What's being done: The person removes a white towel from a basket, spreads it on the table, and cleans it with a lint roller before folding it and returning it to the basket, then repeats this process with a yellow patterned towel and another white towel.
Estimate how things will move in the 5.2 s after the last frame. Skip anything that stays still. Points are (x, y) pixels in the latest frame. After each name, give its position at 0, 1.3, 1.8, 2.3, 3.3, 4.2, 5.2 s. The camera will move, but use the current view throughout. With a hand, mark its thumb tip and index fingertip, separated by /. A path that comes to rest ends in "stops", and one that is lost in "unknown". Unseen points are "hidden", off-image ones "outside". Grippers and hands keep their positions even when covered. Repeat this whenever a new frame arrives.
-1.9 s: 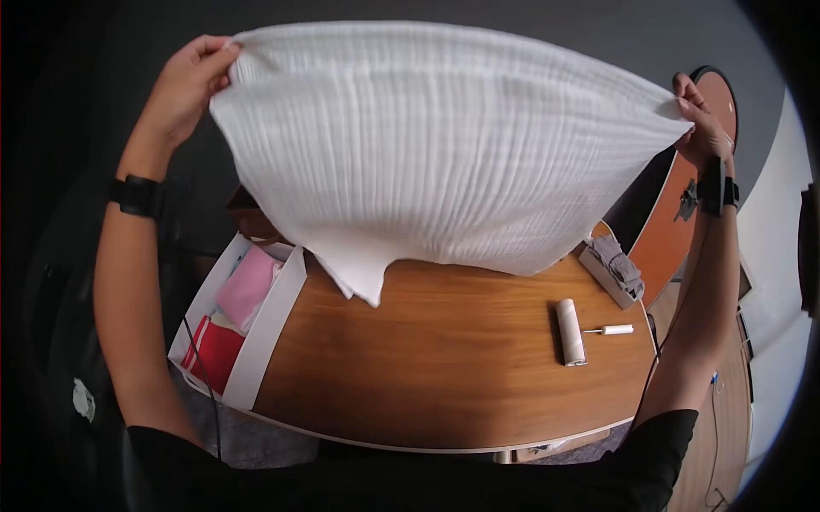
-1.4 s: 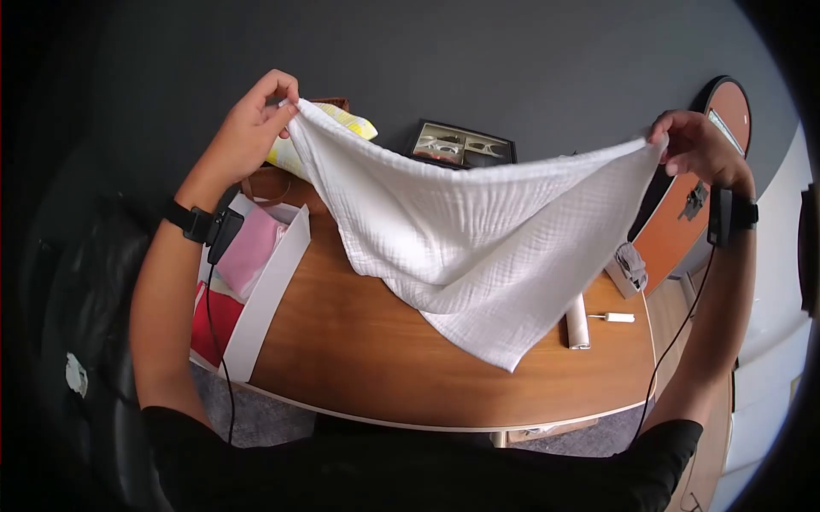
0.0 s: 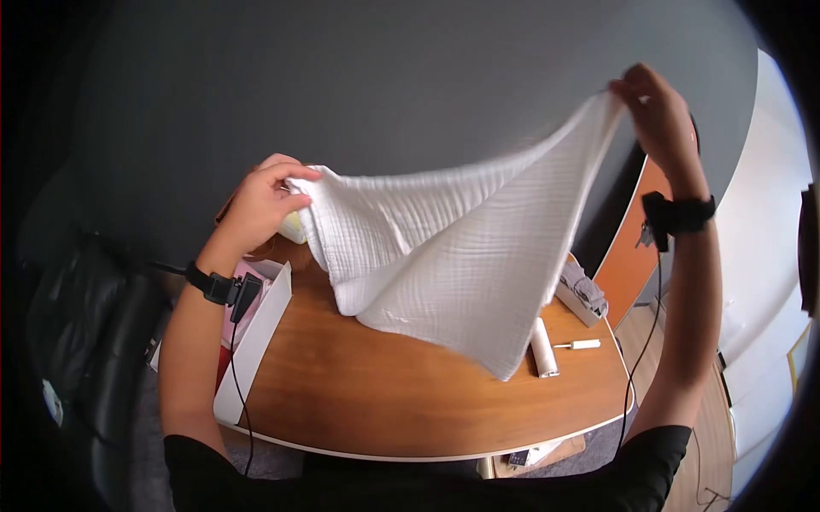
white muslin towel: (461, 250) (494, 214) (520, 235) (538, 253) (544, 257) (464, 208) (479, 213)
left hand: (301, 193)/(311, 173) (546, 319)/(515, 241) (537, 349)/(523, 305) (558, 362)/(555, 327) (554, 337)/(561, 330) (300, 85)/(310, 80) (237, 85)/(244, 87)
right hand: (636, 82)/(641, 82) (564, 16)/(568, 10) (596, 26)/(600, 19) (606, 48)/(617, 38) (622, 64)/(638, 55) (683, 111)/(675, 107) (668, 199)/(665, 195)

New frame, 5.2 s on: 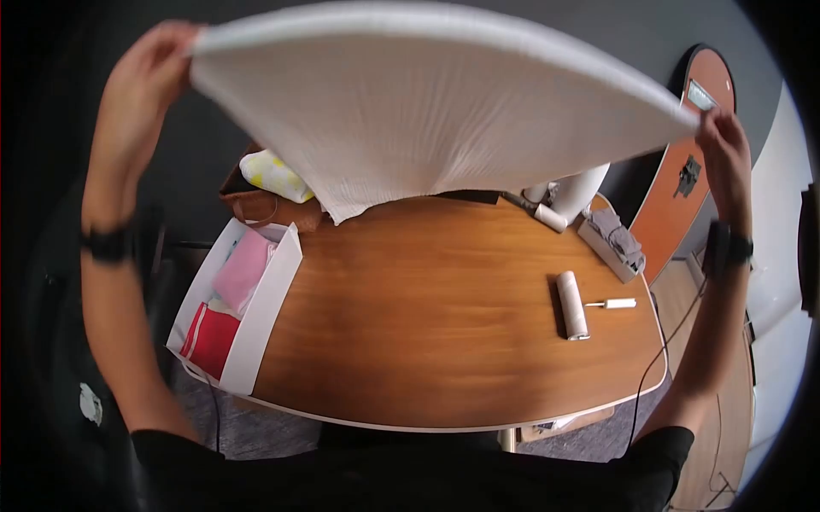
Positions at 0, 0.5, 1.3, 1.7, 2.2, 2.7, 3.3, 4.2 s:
white muslin towel: (429, 105) (430, 323) (428, 310) stops
left hand: (187, 50)/(196, 49) (306, 398)/(313, 397) (403, 274)/(380, 240) (407, 268)/(381, 235) (422, 271)/(400, 238) (404, 247)/(399, 241) (408, 267)/(397, 246) (391, 273)/(374, 245)
right hand: (705, 124)/(701, 120) (558, 406)/(551, 395) (462, 256)/(477, 235) (463, 251)/(478, 231) (466, 266)/(479, 243) (494, 235)/(500, 222) (576, 440)/(570, 439) (616, 294)/(628, 309)

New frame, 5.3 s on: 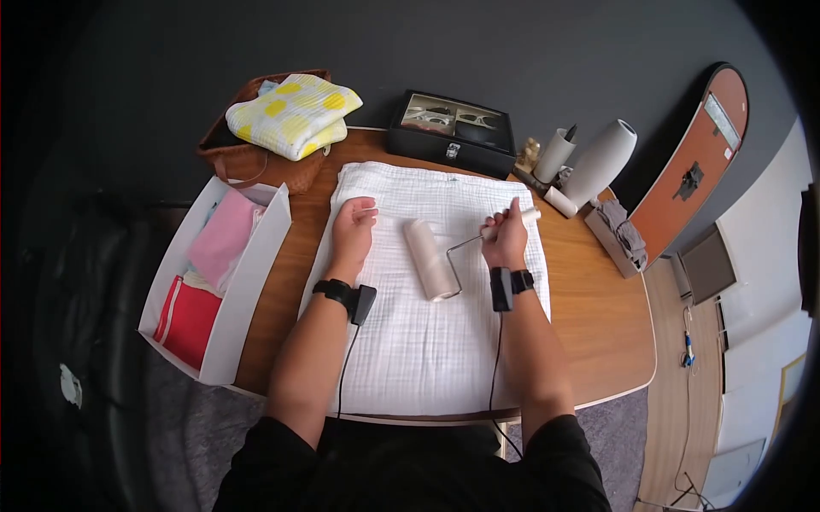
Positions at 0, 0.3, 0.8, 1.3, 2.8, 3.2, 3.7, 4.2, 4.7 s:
lint roller with white handle: (433, 259) (491, 243) (406, 252) (460, 235) (455, 234) (432, 233) (425, 225) (408, 222) (403, 172)
left hand: (374, 218)/(374, 203) (375, 224)/(379, 211) (352, 205)/(346, 196) (337, 195)/(344, 193) (342, 201)/(349, 201) (344, 201)/(348, 201) (346, 206)/(349, 203) (346, 217)/(345, 209) (343, 213)/(343, 205)
right hand: (525, 198)/(511, 213) (573, 211)/(557, 219) (475, 210)/(470, 223) (524, 198)/(516, 212) (538, 211)/(533, 214) (525, 208)/(514, 213) (511, 213)/(503, 213) (483, 310)/(443, 303) (425, 265)/(413, 255)

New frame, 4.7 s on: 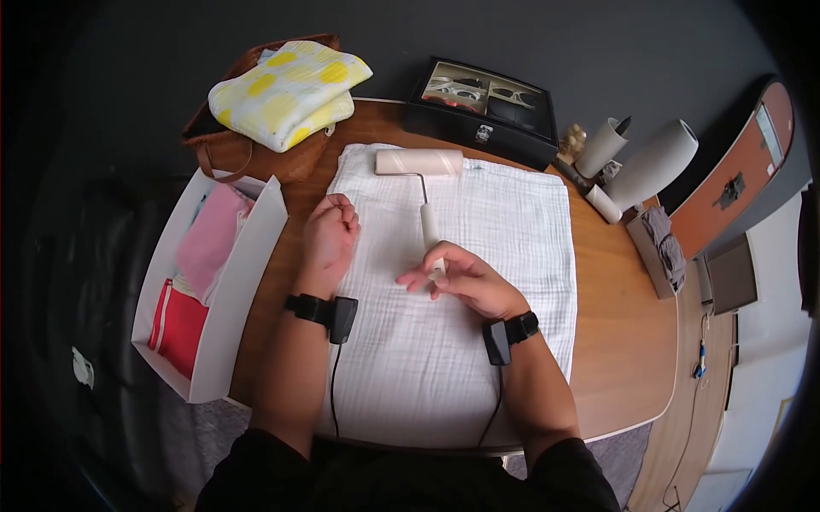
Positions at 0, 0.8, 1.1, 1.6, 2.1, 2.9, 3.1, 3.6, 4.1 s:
lint roller with white handle: (419, 165) (424, 209) (432, 202) (423, 200) (506, 235) (510, 236) (454, 215) (499, 228) (485, 231)
left hand: (344, 211)/(344, 201) (347, 209)/(343, 198) (352, 209)/(348, 199) (360, 213)/(361, 204) (367, 227)/(378, 217) (384, 233)/(378, 201) (386, 233)/(376, 200) (384, 231)/(377, 203) (371, 219)/(373, 203)
right hand: (438, 295)/(423, 280) (543, 274)/(518, 287) (566, 211)/(554, 213) (542, 209)/(523, 217) (624, 240)/(607, 245) (619, 236)/(607, 245) (577, 213)/(561, 220) (607, 228)/(594, 237) (604, 264)/(583, 249)

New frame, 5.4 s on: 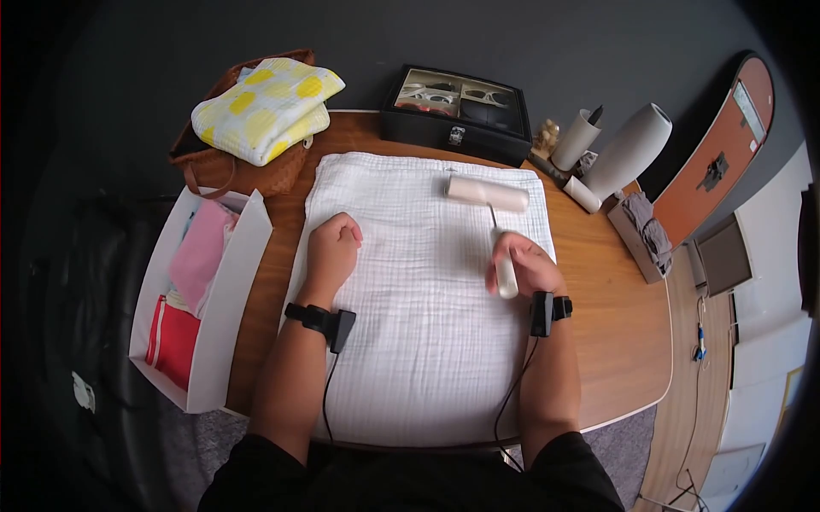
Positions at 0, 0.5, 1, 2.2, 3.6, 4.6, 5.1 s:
lint roller with white handle: (488, 196) (488, 210) (490, 213) (496, 206) (519, 167) (522, 178) (517, 208)
right hand: (516, 244)/(498, 261) (509, 263)/(492, 277) (510, 264)/(500, 280) (497, 274)/(484, 275) (535, 222)/(522, 224) (532, 215)/(510, 228) (539, 249)/(514, 261)

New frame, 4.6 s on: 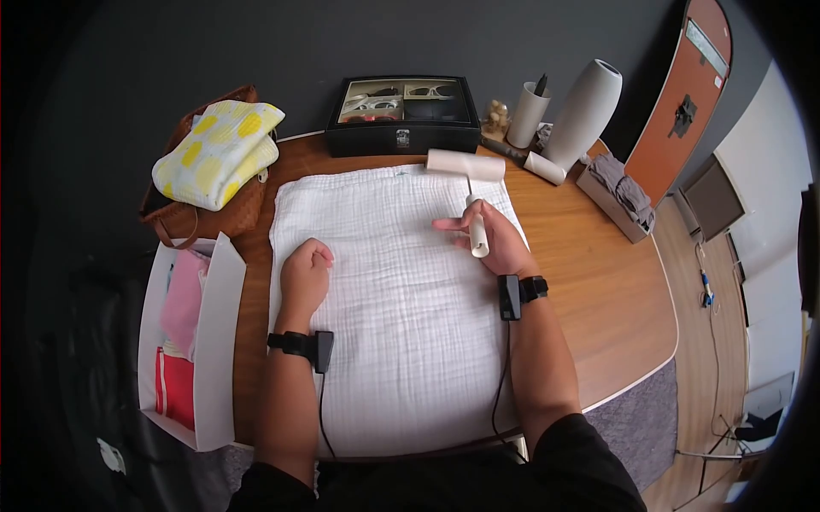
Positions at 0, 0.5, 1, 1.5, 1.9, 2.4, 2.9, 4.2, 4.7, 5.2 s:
lint roller with white handle: (466, 166) (462, 198) (453, 172) (441, 220) (434, 222) (387, 247) (403, 234) (406, 308) (450, 270) (379, 318)
left hand: (316, 253)/(326, 259) (315, 253)/(327, 259) (317, 253)/(328, 259) (316, 252)/(327, 259) (318, 254)/(327, 258) (316, 252)/(326, 258) (311, 252)/(322, 257) (302, 255)/(311, 259) (295, 248)/(302, 247) (290, 249)/(294, 243)
right hand: (484, 201)/(465, 219) (493, 235)/(471, 252) (480, 244)/(457, 253) (497, 264)/(472, 278) (490, 268)/(470, 285) (494, 280)/(469, 298) (543, 206)/(494, 203) (476, 206)/(469, 217) (521, 190)/(521, 203) (445, 213)/(442, 234)

